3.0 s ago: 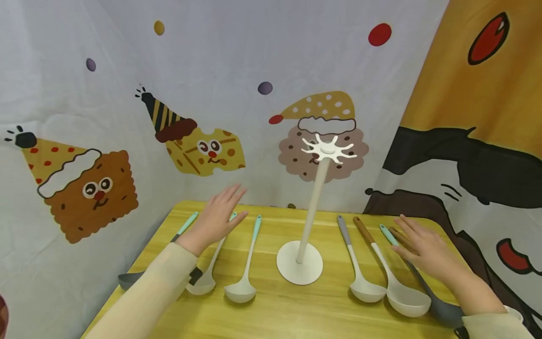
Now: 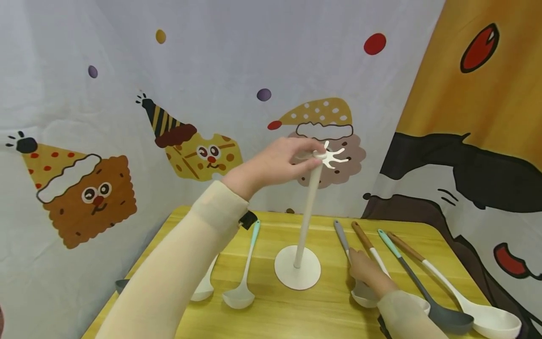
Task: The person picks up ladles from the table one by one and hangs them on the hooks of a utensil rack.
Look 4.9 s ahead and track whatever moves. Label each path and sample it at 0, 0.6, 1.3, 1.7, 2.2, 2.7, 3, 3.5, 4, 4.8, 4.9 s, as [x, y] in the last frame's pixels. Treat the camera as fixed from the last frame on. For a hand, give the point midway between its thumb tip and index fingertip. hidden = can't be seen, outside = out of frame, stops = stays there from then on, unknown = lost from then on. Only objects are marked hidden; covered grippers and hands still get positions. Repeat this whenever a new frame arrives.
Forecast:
white ladle with grey handle: [351, 261] [348, 254] [351, 238] [351, 232] [352, 220] [354, 215] [353, 214] [350, 214] [349, 213] [345, 213] [343, 213]
right hand: [353, 260] [351, 252] [353, 238] [353, 232] [355, 225] [356, 221] [355, 221] [353, 219] [350, 219] stops

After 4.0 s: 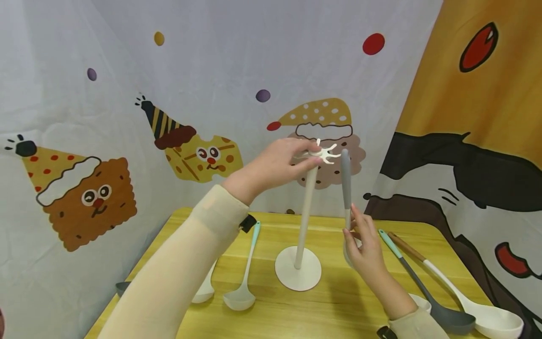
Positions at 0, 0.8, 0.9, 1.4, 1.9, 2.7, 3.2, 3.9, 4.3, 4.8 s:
white ladle with grey handle: [348, 214] [344, 215] [342, 215] [336, 216] [335, 216] [324, 208] stops
right hand: [350, 220] [347, 219] [346, 220] [340, 221] [335, 224] [336, 225] [343, 226] [368, 231] [375, 240] [379, 248]

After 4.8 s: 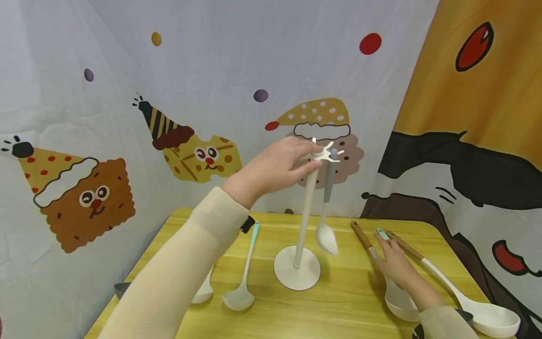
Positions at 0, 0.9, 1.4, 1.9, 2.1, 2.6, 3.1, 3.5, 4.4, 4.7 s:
white ladle with wooden handle: [375, 254] [374, 259] [375, 259] [375, 260] [377, 258] [375, 251] [371, 243] [359, 238] [358, 229] [359, 226]
right hand: [377, 247] [376, 256] [379, 258] [381, 258] [382, 256] [378, 247] [372, 238] [366, 232] [362, 223] [360, 220]

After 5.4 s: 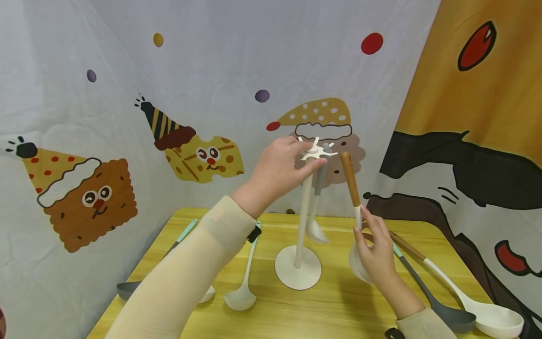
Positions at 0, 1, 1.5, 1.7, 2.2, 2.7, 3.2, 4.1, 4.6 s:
white ladle with wooden handle: [358, 219] [358, 216] [357, 214] [355, 213] [351, 212] [346, 212] [341, 213] [328, 215] [327, 215]
right hand: [359, 218] [360, 215] [358, 213] [357, 212] [352, 213] [348, 213] [341, 214] [330, 217] [329, 217]

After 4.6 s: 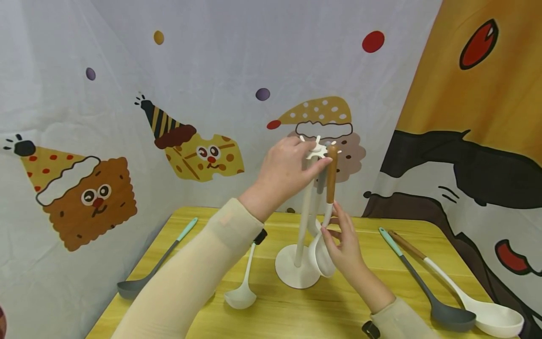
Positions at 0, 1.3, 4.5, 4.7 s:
dark grey ladle with mint handle: [414, 273] [414, 273] hidden [408, 262]
right hand: [330, 216] [358, 230] unknown

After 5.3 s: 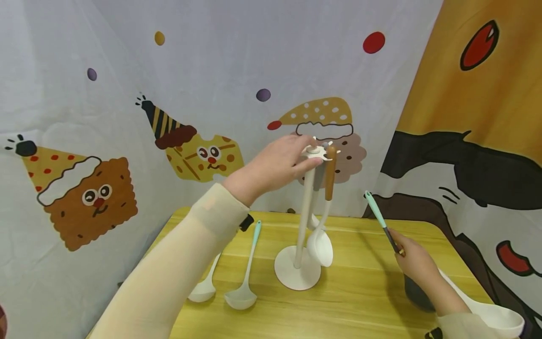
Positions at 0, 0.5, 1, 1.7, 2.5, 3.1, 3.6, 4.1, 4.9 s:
dark grey ladle with mint handle: [395, 247] [384, 234] [376, 226] [369, 218] [360, 215] [355, 214] [351, 215] [346, 215] [335, 218]
right hand: [396, 242] [385, 231] [378, 224] [371, 218] [362, 216] [357, 215] [353, 215] [348, 216] [337, 218]

